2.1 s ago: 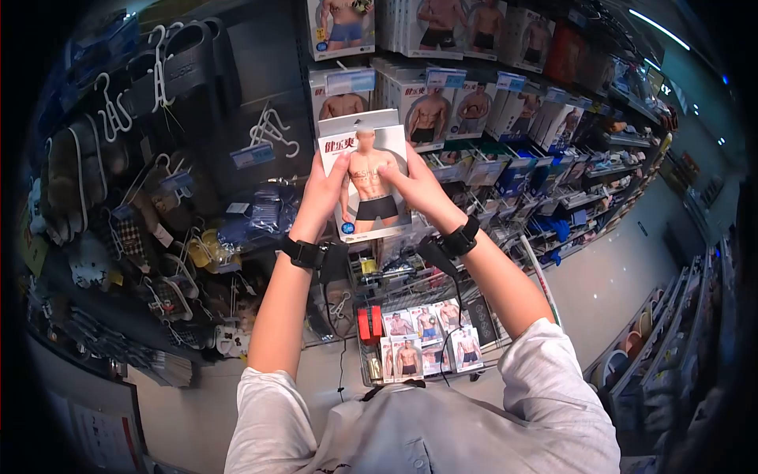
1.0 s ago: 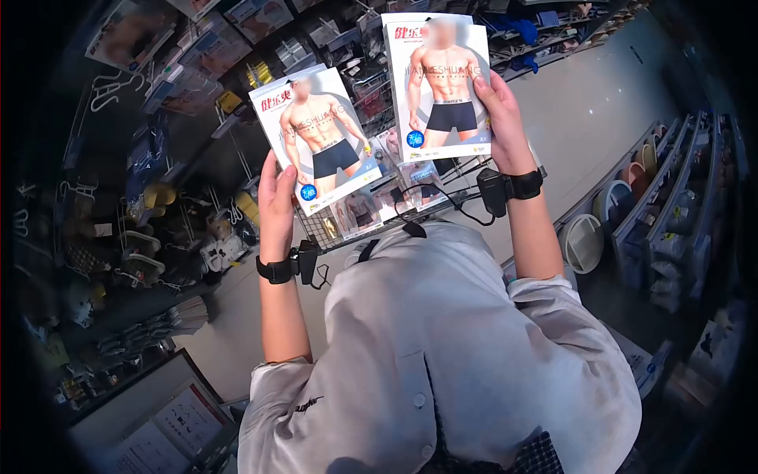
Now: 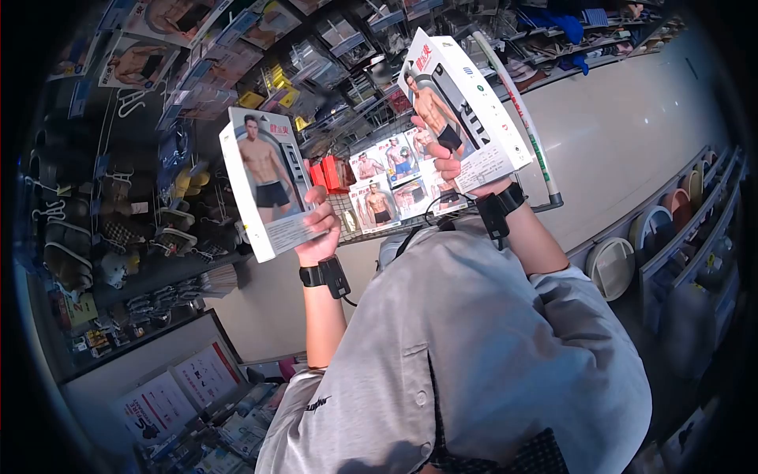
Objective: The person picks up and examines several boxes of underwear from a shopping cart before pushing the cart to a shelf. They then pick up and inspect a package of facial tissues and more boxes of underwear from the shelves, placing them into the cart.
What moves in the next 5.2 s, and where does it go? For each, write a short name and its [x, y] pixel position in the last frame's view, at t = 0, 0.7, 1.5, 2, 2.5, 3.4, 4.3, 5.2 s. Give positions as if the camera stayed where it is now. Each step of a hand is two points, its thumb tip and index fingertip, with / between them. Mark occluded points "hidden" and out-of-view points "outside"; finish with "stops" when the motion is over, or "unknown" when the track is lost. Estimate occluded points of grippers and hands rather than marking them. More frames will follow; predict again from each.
black-trunks underwear box with round blue sticker: [459, 113] [471, 111] [421, 124] [385, 152] [364, 203] [362, 159] [357, 161] [357, 161]
black-trunks underwear box with round blue sticker: [270, 180] [251, 194] [346, 148] [349, 169] [328, 203] hidden hidden hidden
black-trunks underwear box with gray ring design: [150, 20] [150, 20] [150, 20] [150, 20] [150, 20] [150, 20] [150, 20] [179, 2]
left hand: [288, 203]/[308, 165] [308, 214]/[309, 183] [322, 174]/[326, 161] [353, 180]/[356, 179] [344, 214]/[353, 216] [363, 173]/[368, 173] [194, 201]/[202, 190] [159, 16]/[146, 22]
right hand: [479, 111]/[418, 122] [492, 115]/[418, 132] [452, 109]/[426, 112] [414, 135]/[406, 124] [387, 173]/[386, 175] [382, 153]/[387, 146] [369, 51]/[363, 50] outside

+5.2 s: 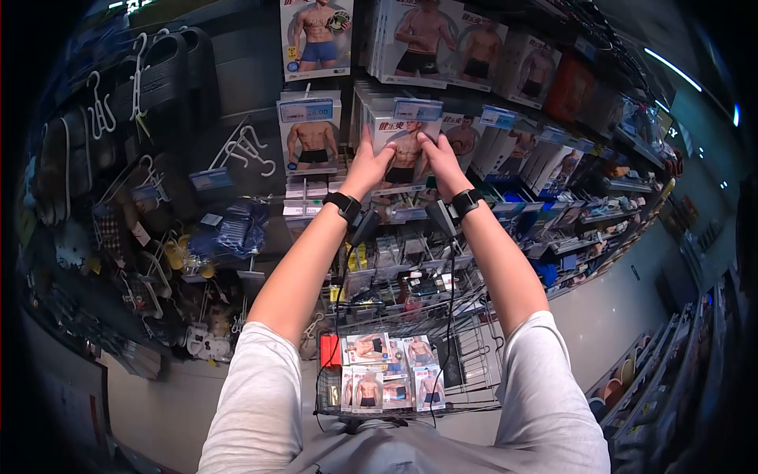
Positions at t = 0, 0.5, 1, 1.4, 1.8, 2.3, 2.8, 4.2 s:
black-trunks underwear box with gray ring design: [405, 150] [416, 212] [444, 343] [444, 343] [441, 336] [395, 365] [396, 373] [436, 376]
black-trunks underwear box with gray ring design: hidden [426, 149] [425, 335] [413, 336] [369, 351] [319, 372] [285, 394] [278, 380]
left hand: [391, 144]/[363, 124] [405, 198]/[403, 196] [426, 337]/[421, 325] [406, 355]/[386, 329] [364, 373]/[343, 353] [302, 381]/[292, 360] [271, 386]/[296, 377] [295, 382]/[310, 373]
right hand: [422, 134]/[419, 135] [443, 223]/[465, 178] [480, 336]/[470, 325] [486, 341]/[479, 327] [472, 349]/[473, 335] [418, 384]/[426, 365] [395, 389]/[377, 387] [415, 395]/[395, 389]

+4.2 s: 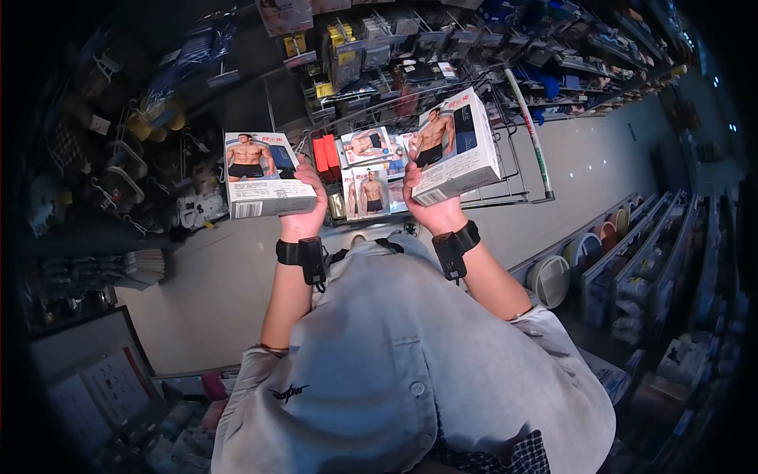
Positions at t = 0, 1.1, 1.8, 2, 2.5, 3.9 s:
black-trunks underwear box with gray ring design: [454, 148] [415, 143] [424, 137] [399, 155] [420, 140] [363, 161]
black-trunks underwear box with gray ring design: [267, 174] [277, 151] [312, 142] [318, 140] [449, 153] [391, 147]
left hand: [287, 170]/[304, 153] [250, 171]/[244, 153] [291, 166]/[271, 151] [314, 157]/[299, 142] [398, 192]/[402, 138] [350, 170]/[344, 163]
right hand: [438, 160]/[412, 154] [455, 145]/[452, 134] [451, 150]/[451, 128] [432, 155]/[426, 135] [431, 155]/[404, 149] [411, 175]/[402, 159]

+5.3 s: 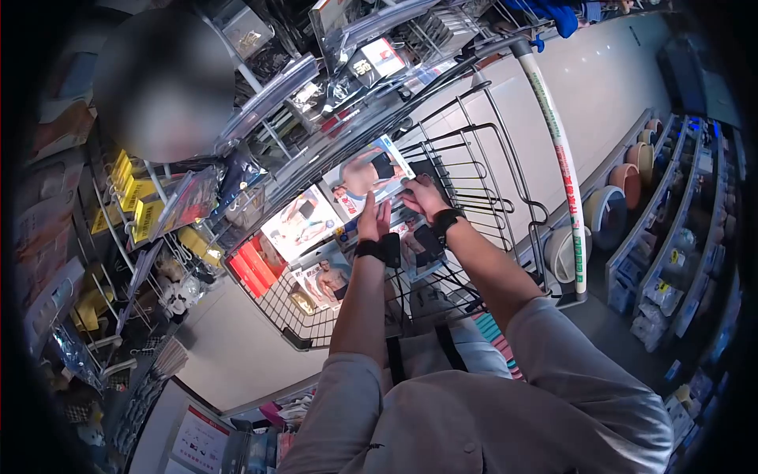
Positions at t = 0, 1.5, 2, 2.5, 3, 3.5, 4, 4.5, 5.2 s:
gray-trunks underwear box: hidden hidden hidden hidden hidden [642, 373] [633, 394] [642, 388] [622, 416]

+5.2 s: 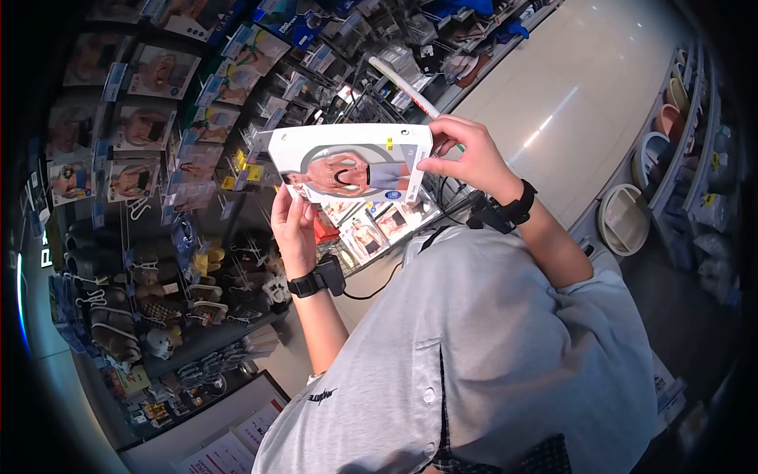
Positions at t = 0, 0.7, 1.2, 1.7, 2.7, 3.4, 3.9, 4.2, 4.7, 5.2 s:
gray-trunks underwear box: [351, 164] [378, 175] [371, 162] [373, 162] [284, 224] [306, 241] [346, 231] [349, 229] [341, 227] [337, 226]
left hand: [295, 199]/[287, 179] [303, 196]/[327, 194] [283, 201]/[300, 186] [295, 200]/[300, 189] [273, 270]/[255, 253] [300, 259]/[304, 259] [340, 240]/[338, 239] [344, 234]/[341, 238] [345, 243]/[346, 243] [340, 240]/[340, 240]
right hand: [423, 162]/[424, 135] [426, 147]/[434, 168] [447, 125]/[428, 137] [444, 127]/[426, 137] [354, 207]/[323, 182] [322, 221]/[329, 222] [360, 220]/[374, 219] [367, 226]/[381, 219] [358, 222]/[366, 210] [364, 226]/[369, 209]

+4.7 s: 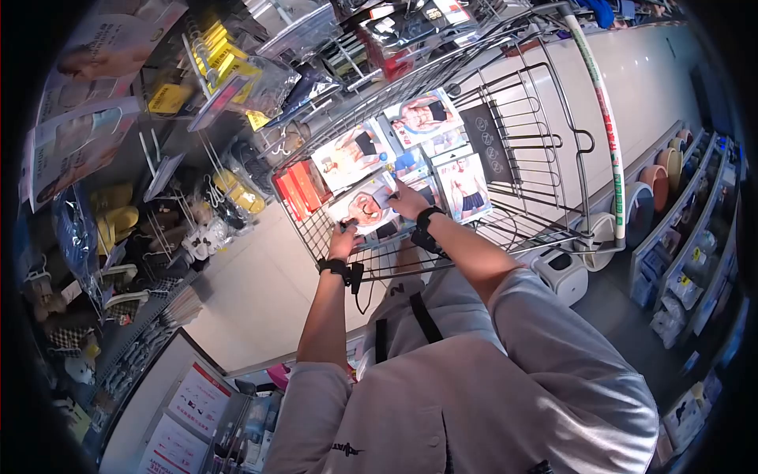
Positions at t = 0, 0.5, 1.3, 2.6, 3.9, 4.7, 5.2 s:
gray-trunks underwear box: [365, 206] [362, 207] [466, 327] [466, 327] [466, 327] [466, 327] hidden
wire shopping cart: [444, 160] [444, 160] [495, 190] [506, 167] [673, 200] stops
left hand: [354, 226]/[349, 220] [351, 222]/[340, 215] [342, 224]/[343, 206] unknown
right hand: [388, 201]/[395, 180] [398, 209]/[403, 181] [623, 200]/[624, 184] [641, 198]/[644, 168] unknown

